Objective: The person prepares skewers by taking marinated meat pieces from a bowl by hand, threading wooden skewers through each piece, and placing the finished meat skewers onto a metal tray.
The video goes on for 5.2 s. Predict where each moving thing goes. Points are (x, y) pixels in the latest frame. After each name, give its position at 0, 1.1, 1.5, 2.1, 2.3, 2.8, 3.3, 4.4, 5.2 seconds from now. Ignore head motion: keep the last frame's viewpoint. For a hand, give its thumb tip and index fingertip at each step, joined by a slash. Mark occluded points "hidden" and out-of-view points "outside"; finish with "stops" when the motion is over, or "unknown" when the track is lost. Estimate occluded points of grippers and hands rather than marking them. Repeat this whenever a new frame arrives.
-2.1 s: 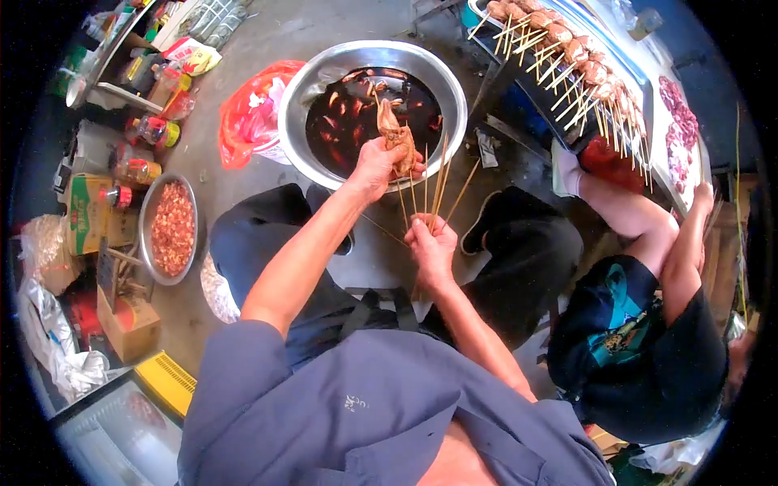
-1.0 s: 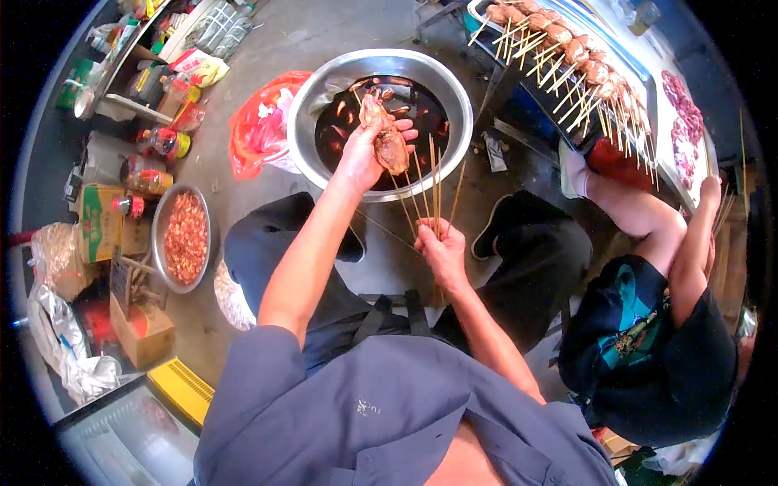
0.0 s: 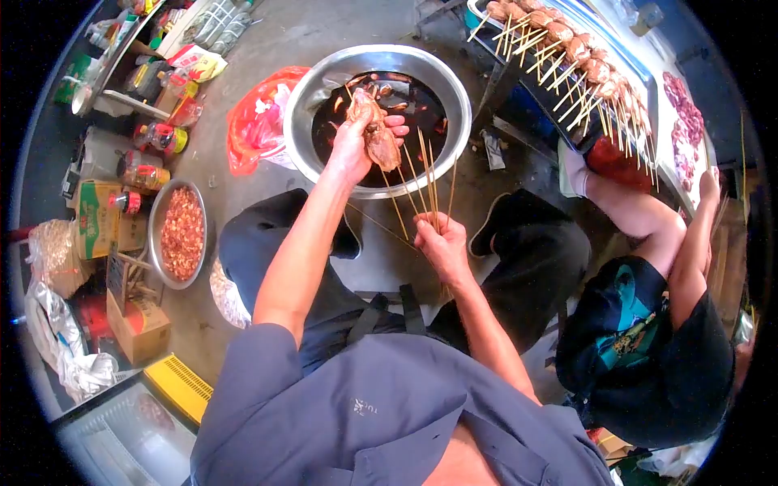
bunch of wooden skewers: (433, 197) (440, 199) (435, 195) (430, 195) (432, 197) (440, 200) (432, 206) (443, 183) (390, 199)
marinated meat on two skewers: (377, 132) (397, 141) (381, 137) (378, 136) (383, 139) (398, 141) (394, 154) (410, 162) (591, 7)
left hand: (368, 108)/(386, 111) (396, 128)/(403, 127) (372, 109)/(390, 110) (369, 102)/(385, 109) (379, 106)/(391, 114) (398, 122)/(410, 124) (386, 120)/(400, 128) (421, 161)/(422, 147) (596, 22)/(589, 21)
right hand: (421, 224)/(417, 222) (423, 223)/(418, 221) (420, 223)/(416, 220) (416, 221)/(413, 219) (418, 222)/(414, 221) (421, 223)/(416, 221) (414, 229)/(410, 229) (422, 206)/(417, 209) (400, 233)/(393, 243)

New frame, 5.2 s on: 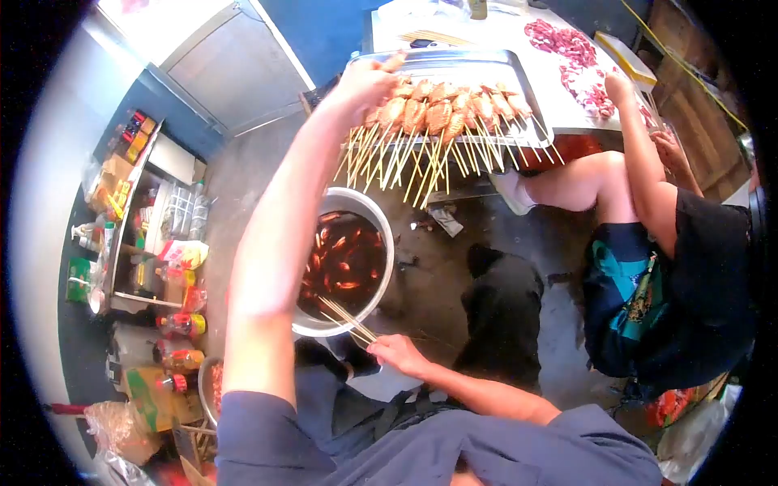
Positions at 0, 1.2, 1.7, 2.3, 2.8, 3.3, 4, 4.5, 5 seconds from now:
bunch of wooden skewers: (354, 324) (406, 330) (408, 324) (411, 321) (412, 320) (404, 320) (393, 316) stops
rounded marinated meat piece: hidden hidden hidden hidden hidden (343, 282) (329, 272) (329, 271) (340, 274)
left hand: (396, 81)/(394, 83) (343, 316)/(338, 308) (365, 297)/(360, 289) (337, 284)/(337, 276) (358, 291)/(358, 281) (340, 278)/(345, 272) (328, 268)/(334, 262) (331, 269)/(336, 263) (341, 271)/(349, 269)
right hand: (372, 346)/(375, 354) (403, 355)/(400, 351) (404, 348)/(400, 344) (407, 343)/(403, 340) (409, 344)/(405, 341) (401, 342)/(397, 341) (391, 338)/(387, 335) stops

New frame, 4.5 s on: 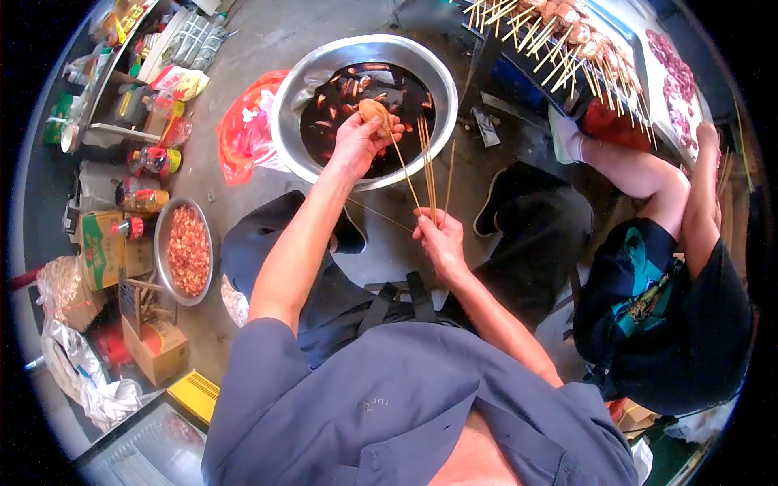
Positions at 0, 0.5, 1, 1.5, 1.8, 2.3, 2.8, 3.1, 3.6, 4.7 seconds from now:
bunch of wooden skewers: (432, 194) (433, 195) (428, 149) (440, 156) (443, 180) (437, 182) (427, 185) (424, 187) (429, 184) (435, 183)
rounded marinated meat piece: (374, 117) (387, 124) (397, 126) (410, 119) (413, 146) (405, 148) (394, 154) (390, 156) (396, 151) (404, 150)
marinated meat piece: hidden hidden hidden hidden hidden (376, 118) (362, 111) (358, 113) hidden hidden
left hand: (380, 115)/(386, 112) (393, 121)/(399, 123) (400, 124)/(407, 125) (388, 118)/(386, 123) (387, 157)/(377, 143) (374, 122)/(379, 107) (351, 97)/(364, 99) (354, 99)/(367, 96) (363, 156)/(364, 148) (372, 150)/(372, 143)
right hand: (422, 218)/(416, 214) (421, 219)/(415, 215) (412, 165)/(406, 165) (424, 174)/(417, 175) (427, 199)/(421, 197) (422, 204)/(417, 201) (414, 208)/(409, 208) (413, 210)/(407, 209) (416, 207)/(410, 205) (420, 204)/(415, 203)

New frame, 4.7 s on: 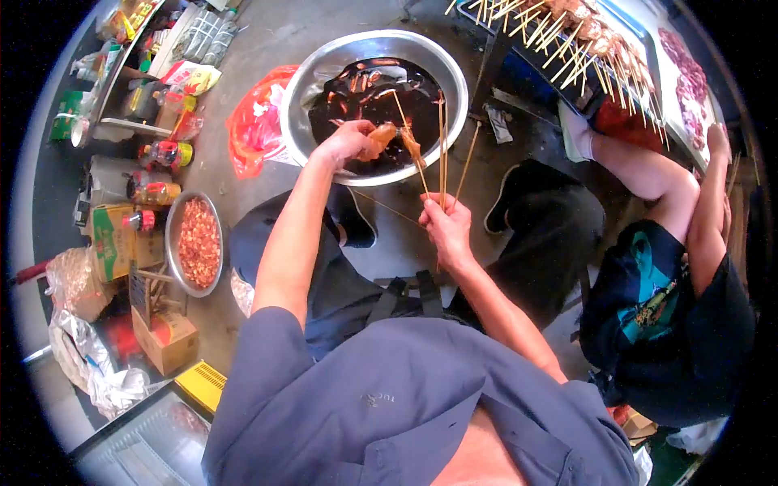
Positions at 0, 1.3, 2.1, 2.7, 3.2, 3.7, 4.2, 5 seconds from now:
rounded marinated meat piece: (412, 146) (408, 148) (417, 147) (415, 144) (409, 147) (410, 147) (406, 149) (395, 152)
long marinated meat piece: hidden hidden hidden (390, 130) (382, 124) (375, 118) hidden hidden
tapered marinated meat piece: hidden hidden hidden hidden (374, 160) (383, 156) (378, 115) (359, 97)
left hand: (380, 146)/(381, 139) (376, 156)/(366, 150) (410, 159)/(413, 155) (390, 125)/(398, 121) (377, 122)/(371, 114) (385, 159)/(381, 155) (378, 116)/(379, 105) (351, 93)/(361, 94)

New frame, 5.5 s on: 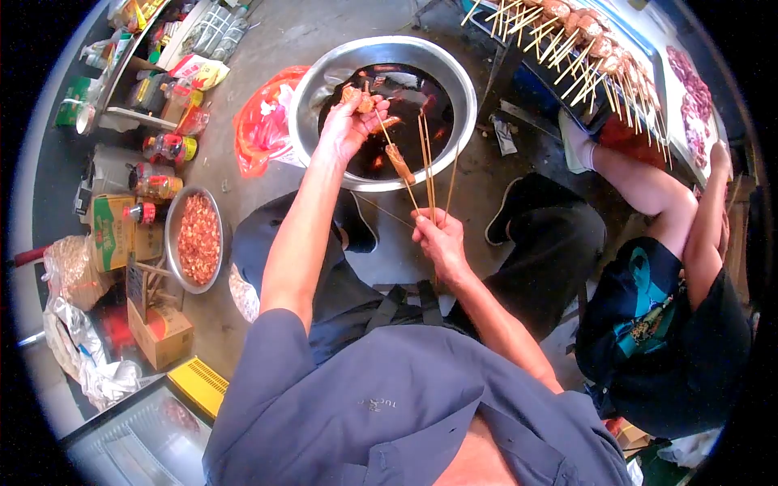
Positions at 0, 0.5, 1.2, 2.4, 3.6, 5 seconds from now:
bunch of wooden skewers: (430, 194) (429, 196) (431, 201) (431, 195) (433, 196) (433, 160)
rounded marinated meat piece: (399, 163) (396, 165) (399, 169) (394, 164) (396, 163) (408, 137)
tapered marinated meat piece: (359, 100) (360, 98) (373, 105) (354, 99) (362, 97) (391, 103)
left hand: (356, 92)/(368, 94) (361, 93)/(372, 92) (379, 109)/(388, 111) (350, 93)/(363, 94) (364, 97)/(375, 95) (377, 107)/(400, 116)
right hand: (420, 219)/(413, 217) (418, 218)/(412, 217) (418, 225)/(410, 225) (418, 218)/(412, 217) (421, 219)/(413, 218) (417, 184)/(410, 182)

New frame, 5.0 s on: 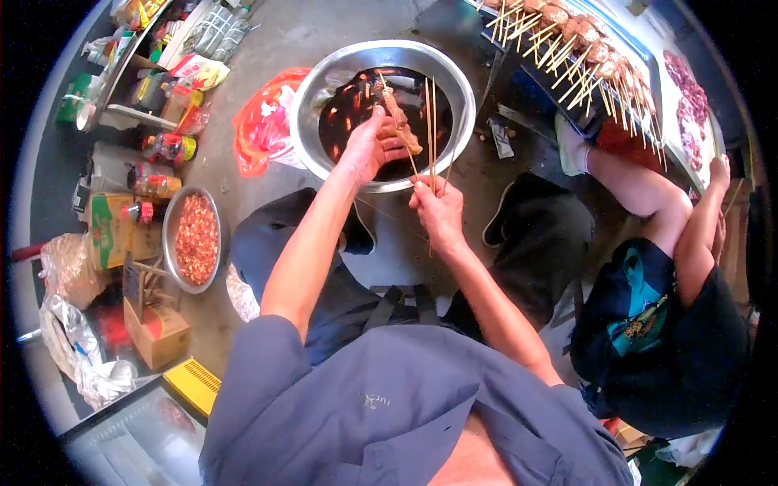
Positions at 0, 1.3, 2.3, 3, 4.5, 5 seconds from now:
bunch of wooden skewers: (433, 162) (420, 186) (433, 192) (436, 189) (448, 195) (453, 183)
rounded marinated meat piece: (408, 139) (379, 132) (367, 123) (371, 123) (396, 141) (392, 138)
tapered marinated meat piece: (393, 106) (350, 106) (336, 102) (338, 100) (367, 113) (360, 109)
left hand: (379, 109)/(401, 119) (378, 121)/(383, 117) (365, 111)/(370, 105) (368, 111)/(370, 105) (400, 143)/(402, 125) (396, 135)/(398, 121)
right hand: (417, 185)/(410, 183) (418, 205)/(411, 212) (421, 217)/(426, 222) (421, 215)/(425, 217) (432, 216)/(433, 218) (438, 208)/(438, 209)

